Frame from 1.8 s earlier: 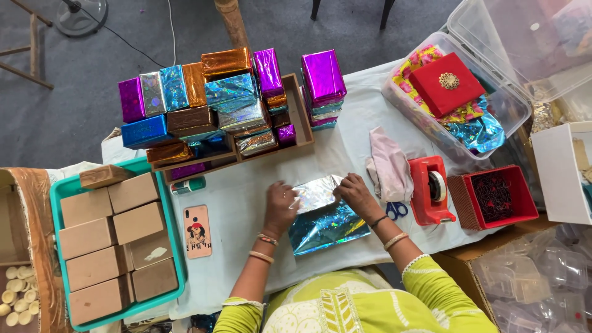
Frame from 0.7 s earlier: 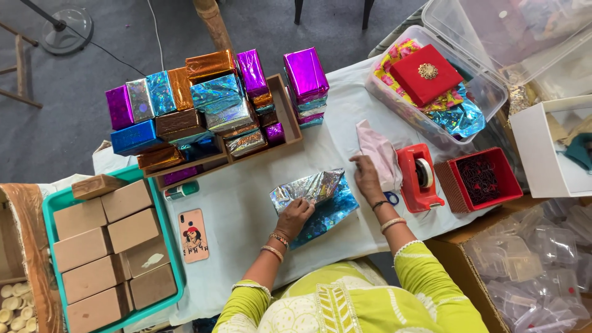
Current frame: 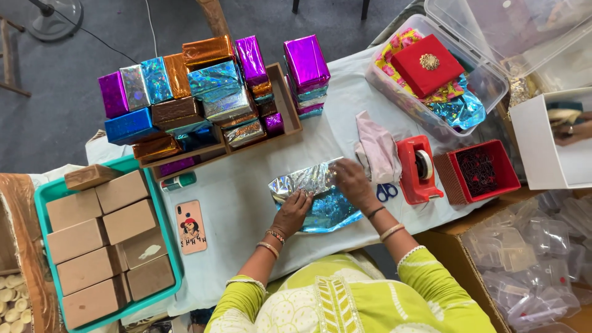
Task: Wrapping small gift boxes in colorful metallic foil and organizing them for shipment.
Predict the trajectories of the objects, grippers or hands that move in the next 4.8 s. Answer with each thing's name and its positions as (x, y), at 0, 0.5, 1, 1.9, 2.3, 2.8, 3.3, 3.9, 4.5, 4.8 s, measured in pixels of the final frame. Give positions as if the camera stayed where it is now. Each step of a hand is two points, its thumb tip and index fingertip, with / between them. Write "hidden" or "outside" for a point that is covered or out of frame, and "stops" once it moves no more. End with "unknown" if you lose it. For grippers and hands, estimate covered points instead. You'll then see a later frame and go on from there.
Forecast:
small box in silver and blue foil: (314, 196) (312, 196) (309, 185) (300, 188) (301, 186) (301, 185) (306, 183) stops
left hand: (302, 208)/(311, 191) (303, 213)/(311, 191) (312, 213)/(310, 194) (306, 215)/(300, 197) (282, 189)/(280, 186) (296, 196)/(299, 185) (307, 191)/(311, 175) stops
right hand: (342, 174)/(338, 165) (337, 232)/(329, 219) (324, 202)/(319, 197) (315, 173)/(320, 169) (315, 171)/(320, 167) (317, 171)/(317, 166) (328, 175)/(331, 163) (340, 165)/(340, 157) (341, 161)/(344, 154) (318, 184)/(320, 180)

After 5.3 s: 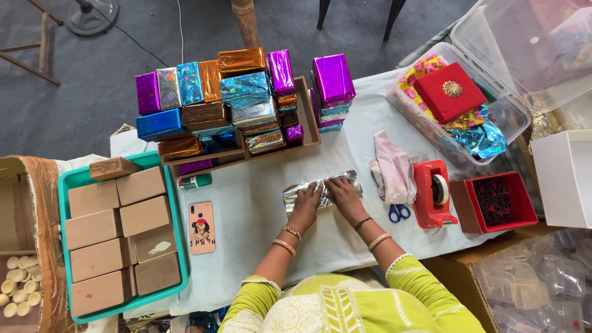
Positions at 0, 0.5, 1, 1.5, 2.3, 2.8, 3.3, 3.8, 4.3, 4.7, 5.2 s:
left hand: (314, 203)/(322, 186) (289, 199)/(284, 199) (307, 203)/(308, 196) (317, 204)/(321, 189) (317, 207)/(320, 191) (318, 206)/(321, 191) (318, 206)/(322, 191) (319, 205)/(321, 191) (317, 204)/(319, 190) (315, 206)/(317, 190) (313, 208)/(316, 192)
right hand: (329, 195)/(325, 182) (329, 195)/(326, 185) (327, 195)/(327, 187) (330, 192)/(328, 185) (354, 189)/(354, 179) (463, 219)/(464, 213) (448, 220)/(450, 220) (451, 223)/(455, 223) (444, 230)/(453, 227) (437, 235)/(439, 234) (354, 219)/(353, 217)

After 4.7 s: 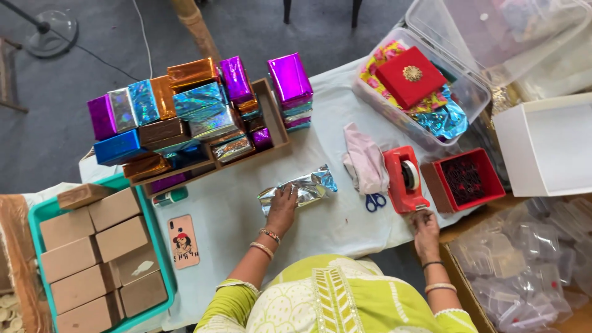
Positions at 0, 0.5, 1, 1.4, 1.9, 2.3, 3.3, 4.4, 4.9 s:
small box in silver and blue foil: (298, 191) (297, 192) (296, 194) (295, 194) (295, 194) (295, 195) (299, 192) (307, 184) (309, 180)
left hand: (295, 203)/(295, 188) (293, 205)/(294, 190) (293, 205)/(294, 192) (292, 205)/(294, 191) (292, 205)/(293, 190) (293, 204)/(294, 190) (289, 200)/(287, 187) (301, 177)/(297, 176) (299, 182)/(294, 162)
right hand: (418, 214)/(420, 212) (334, 211)/(333, 209) (296, 185)/(297, 183) (294, 181)/(295, 178) (295, 180)/(299, 172) (299, 171)/(298, 171) (330, 169)/(327, 163) (318, 189)/(326, 180) (319, 181)/(315, 161)

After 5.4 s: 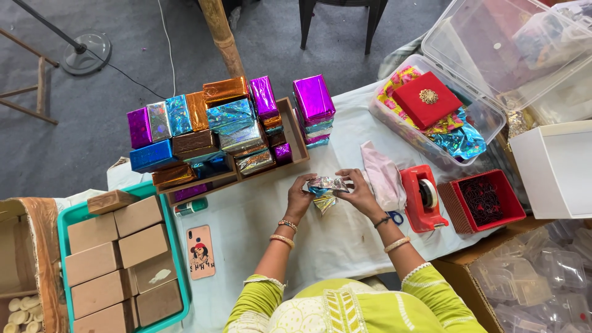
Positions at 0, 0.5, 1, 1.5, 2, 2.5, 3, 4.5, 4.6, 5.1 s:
left hand: (318, 191)/(317, 175) (319, 187)/(315, 174) (319, 187)/(313, 173) (319, 187)/(313, 174) (318, 186)/(314, 174) (318, 185)/(314, 174) (318, 185)/(314, 174) (319, 179)/(315, 176) (322, 181)/(317, 175) (328, 193)/(309, 163)
right hand: (334, 193)/(337, 177) (338, 181)/(334, 173) (335, 187)/(334, 177) (334, 185)/(335, 180) (344, 176)/(338, 170) (337, 177)/(345, 172) (327, 185)/(340, 161) stops

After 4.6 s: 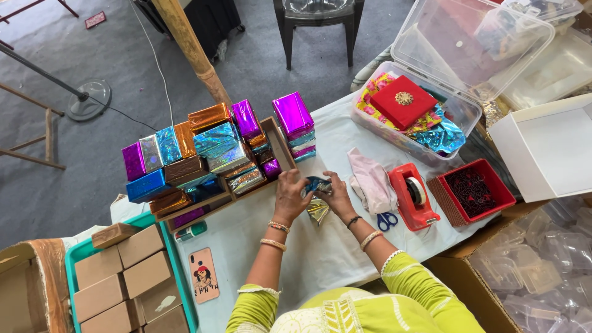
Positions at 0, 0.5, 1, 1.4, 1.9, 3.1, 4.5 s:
left hand: (309, 189)/(304, 184) (318, 200)/(296, 174) (312, 190)/(306, 179) (312, 187)/(307, 180) (313, 186)/(307, 182) (307, 195)/(300, 193) (311, 199)/(304, 193)
right hand: (316, 195)/(324, 173) (315, 193)/(324, 173) (320, 186)/(324, 176) (322, 185)/(327, 174) (321, 185)/(325, 173) (317, 192)/(312, 178) (316, 191)/(312, 178)

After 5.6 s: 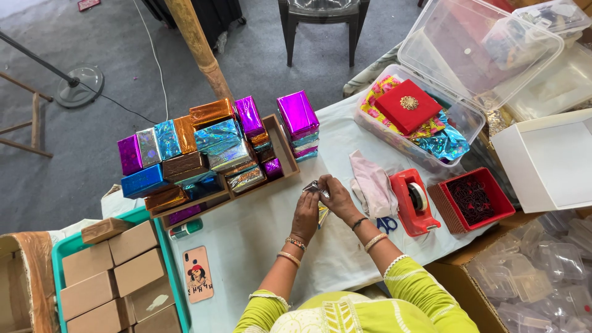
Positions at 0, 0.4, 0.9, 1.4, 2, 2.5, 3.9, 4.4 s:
left hand: (316, 204)/(317, 191) (317, 206)/(317, 191) (316, 208)/(319, 193) (315, 207)/(318, 194) (309, 193)/(306, 187) (309, 188)/(310, 180) (312, 194)/(312, 188) (315, 200)/(314, 197)
right hand: (320, 193)/(321, 181) (325, 191)/(326, 181) (318, 183)/(315, 180) (321, 184)/(316, 175) (321, 189)/(317, 176) (320, 187)/(320, 178) (320, 192)/(319, 185) (324, 204)/(321, 194)

